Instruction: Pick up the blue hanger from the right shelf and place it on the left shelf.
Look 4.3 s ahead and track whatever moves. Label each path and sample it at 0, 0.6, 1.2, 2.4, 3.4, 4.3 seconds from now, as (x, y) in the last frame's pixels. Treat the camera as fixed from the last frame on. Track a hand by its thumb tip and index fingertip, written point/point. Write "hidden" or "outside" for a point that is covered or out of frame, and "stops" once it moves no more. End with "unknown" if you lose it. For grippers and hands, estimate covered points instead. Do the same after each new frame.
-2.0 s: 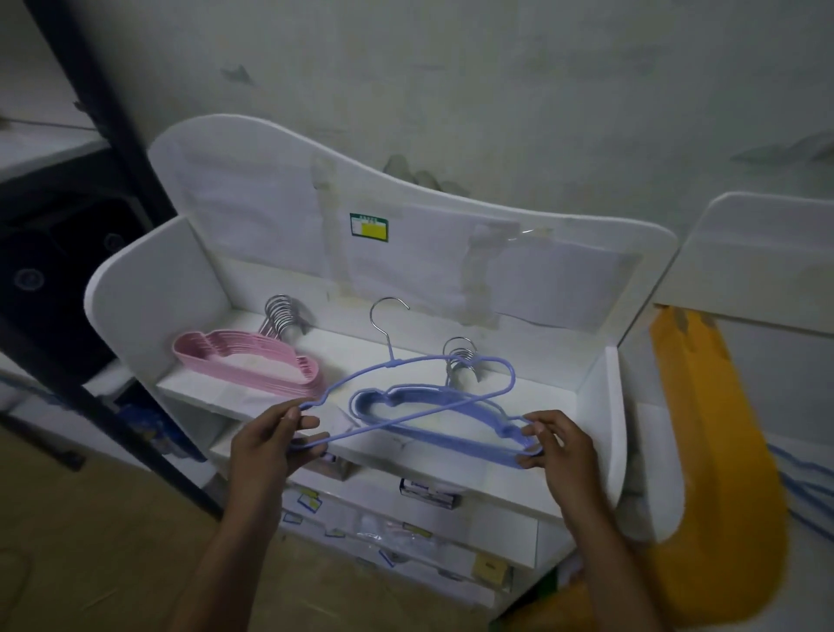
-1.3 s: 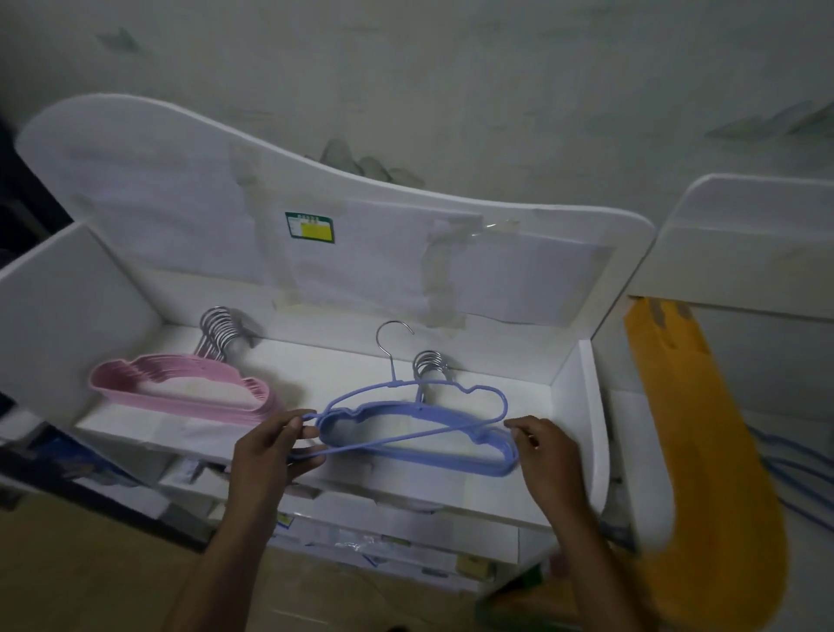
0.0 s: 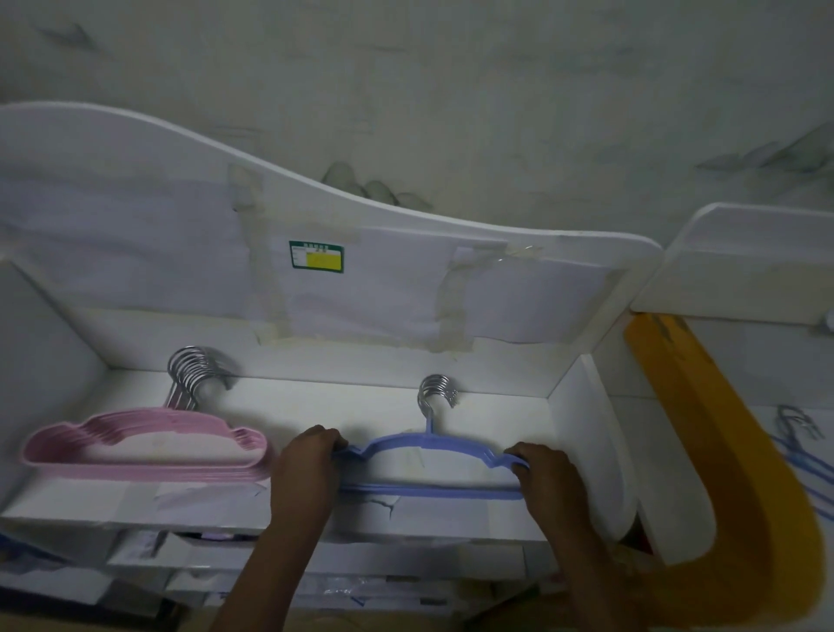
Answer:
left hand: (328, 462)/(344, 448) (349, 452)/(362, 441) (365, 446)/(370, 444) (500, 581)/(474, 499) outside outside
right hand: (513, 463)/(507, 459) (487, 464)/(488, 461) (470, 451)/(473, 449) (650, 581)/(666, 530) outside outside

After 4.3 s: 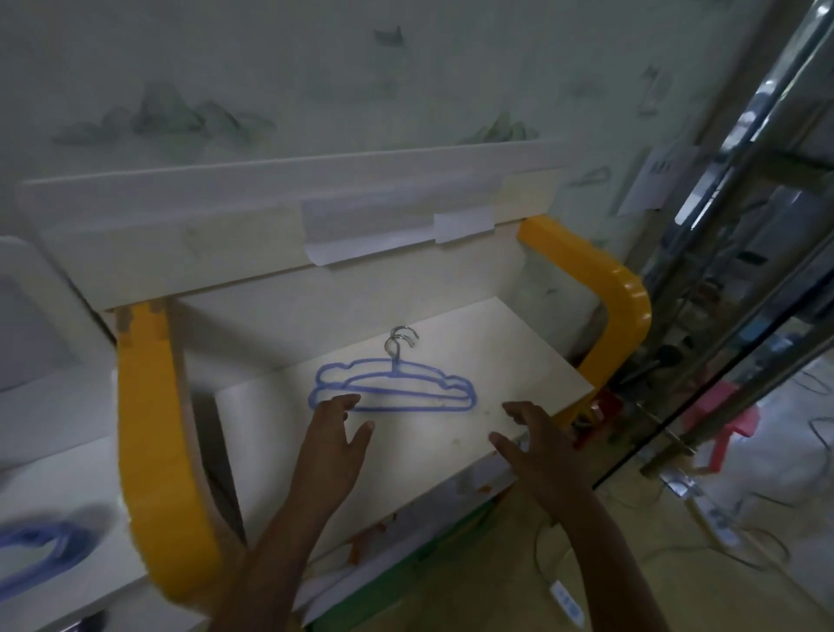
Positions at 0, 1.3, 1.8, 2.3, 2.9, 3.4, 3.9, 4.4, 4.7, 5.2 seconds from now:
blue plastic hanger: (394, 392) (395, 399) (393, 405) (385, 414) (373, 416) (352, 387) (368, 388) (399, 501) outside outside
blue plastic hanger: hidden (387, 410) (387, 410) (387, 410) (387, 410) (386, 418) (410, 414) (419, 481) (357, 562) outside
left hand: (368, 427)/(356, 401) (315, 398)/(313, 395) (318, 413)/(329, 406) (296, 421)/(309, 413) (282, 421)/(296, 412) (265, 410)/(275, 397) (273, 420)/(284, 407) (264, 616)/(280, 585) outside unknown
right hand: (492, 434)/(503, 407) (458, 369)/(456, 350) (468, 376)/(467, 360) (475, 394)/(470, 387) (473, 400)/(468, 402) (458, 419)/(461, 419) (494, 403)/(486, 404) (552, 476)/(538, 476) (520, 552)/(499, 557) outside

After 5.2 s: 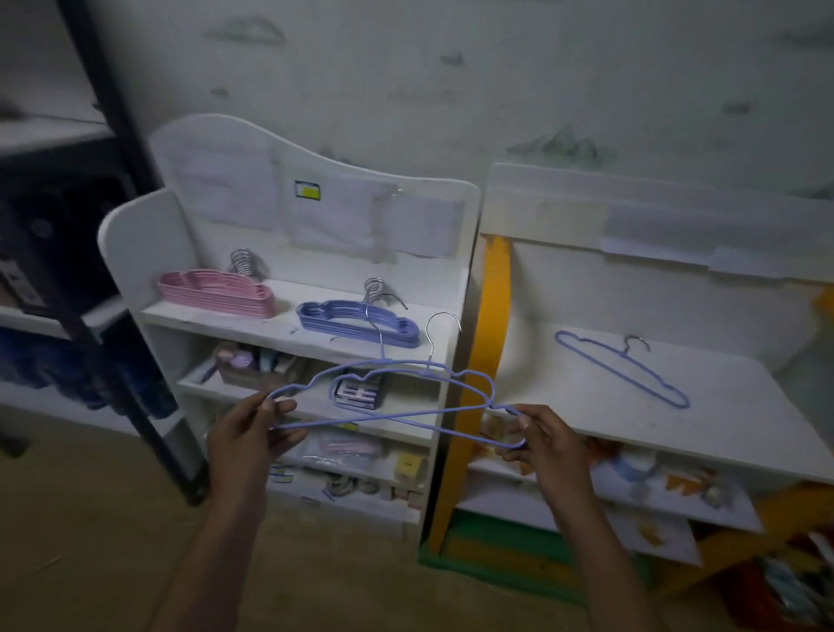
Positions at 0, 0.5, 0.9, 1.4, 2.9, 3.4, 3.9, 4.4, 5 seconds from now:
blue plastic hanger: (384, 391) (290, 360) (287, 320) (322, 294) (355, 309) (356, 314) (356, 315) stops
blue plastic hanger: (427, 404) (359, 380) (352, 348) (367, 330) (371, 342) hidden hidden hidden hidden
left hand: (269, 403)/(280, 394) (176, 372)/(191, 365) (191, 331)/(202, 325) (245, 300)/(254, 296) (301, 296)/(306, 294) (303, 300)/(312, 295) (296, 304)/(310, 296) (301, 305)/(306, 306) (301, 306)/(304, 307)
right hand: (524, 420)/(509, 418) (421, 377)/(413, 378) (405, 331)/(398, 331) (416, 312)/(408, 311) (414, 319)/(411, 314) (410, 324)/(412, 324) (408, 322)/(409, 326) (412, 333)/(413, 330) (415, 330)/(418, 328)

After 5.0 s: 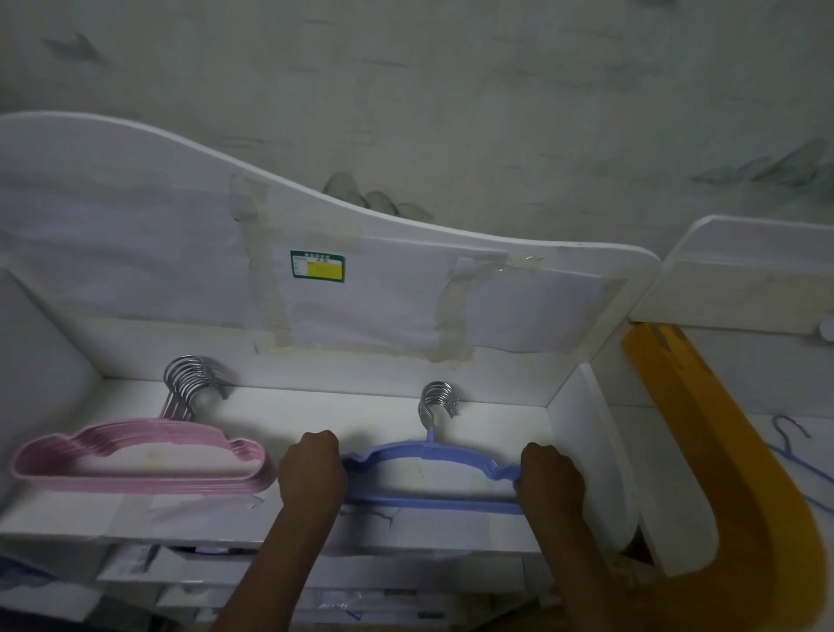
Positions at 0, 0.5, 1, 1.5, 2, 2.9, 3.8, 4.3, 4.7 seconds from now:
left hand: (324, 463)/(327, 458) (351, 455)/(359, 449) (353, 454)/(359, 450) (363, 461)/(365, 437) (497, 556)/(486, 503) outside outside/(831, 498) (752, 471)/(741, 447) (723, 444)/(714, 425)
right hand: (524, 476)/(527, 472) (510, 474)/(504, 472) (513, 461)/(500, 461) (512, 478)/(516, 471) (652, 573)/(662, 527) outside outside outside outside

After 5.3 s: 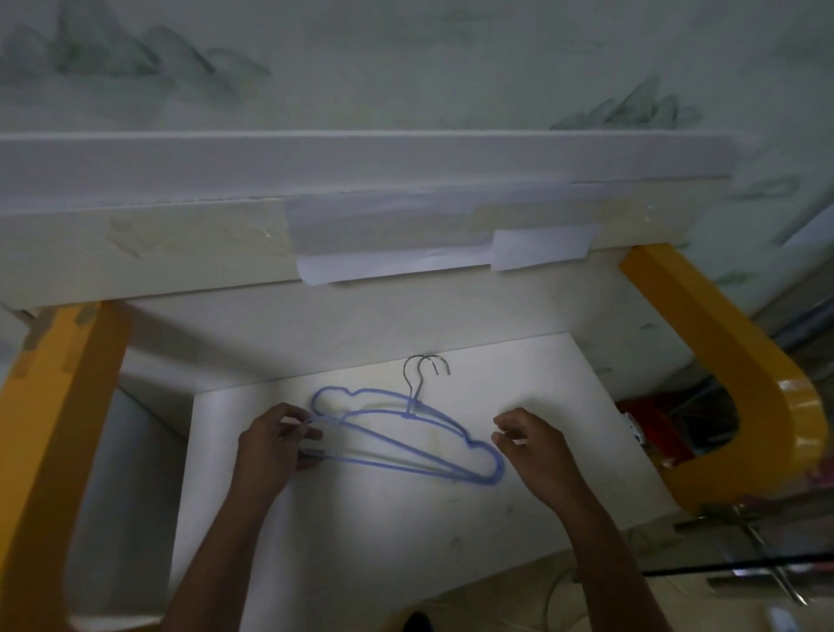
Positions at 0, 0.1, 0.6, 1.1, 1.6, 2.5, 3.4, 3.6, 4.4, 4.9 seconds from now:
blue plastic hanger: (401, 443) (398, 451) (368, 473) (369, 487) (388, 540) outside outside outside outside outside
blue plastic hanger: (409, 429) (409, 429) (407, 432) (431, 436) (488, 470) outside outside outside outside outside
left hand: (297, 429)/(308, 427) (292, 433)/(304, 431) (255, 459)/(268, 454) (240, 476)/(252, 473) (233, 526)/(247, 527) outside unknown
right hand: (496, 437)/(497, 425) (501, 443)/(500, 434) (496, 469)/(500, 470) (532, 478)/(522, 470) (627, 574)/(608, 550) outside outside outside outside outside

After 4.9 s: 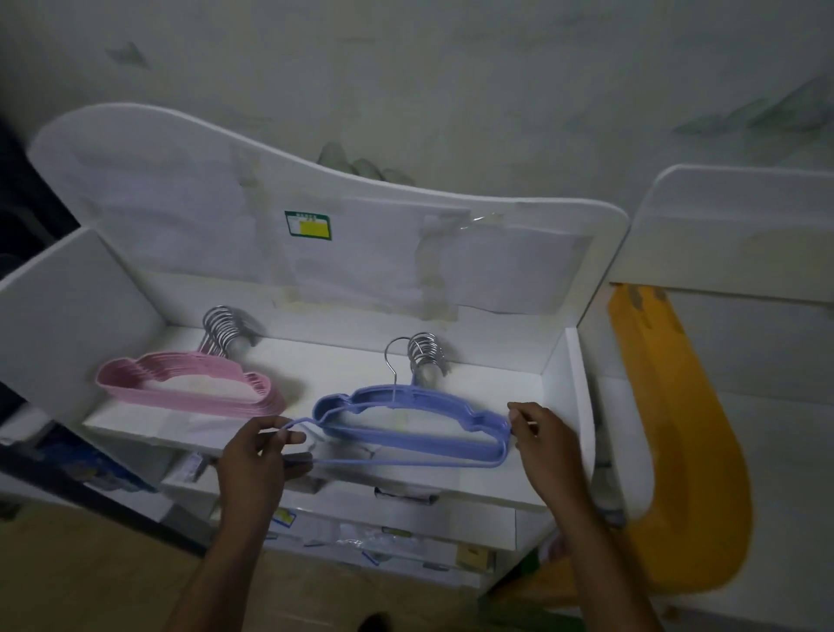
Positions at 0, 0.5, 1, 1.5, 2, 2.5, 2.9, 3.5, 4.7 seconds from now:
blue plastic hanger: (395, 435) (414, 409) stops
left hand: (278, 437)/(287, 428) (322, 394)/(328, 390) (346, 400)/(368, 386) (332, 399)/(355, 384) (344, 397)/(353, 396) (349, 396)/(353, 395) (353, 398)/(357, 393) (371, 383)/(379, 386) (322, 400)/(334, 399)
right hand: (518, 413)/(512, 406) (508, 409)/(505, 399) (478, 429)/(483, 426) (486, 429)/(496, 433) (480, 421)/(479, 413) (464, 433)/(473, 422) (457, 420)/(467, 415) (448, 406)/(454, 406) (497, 426)/(498, 433)

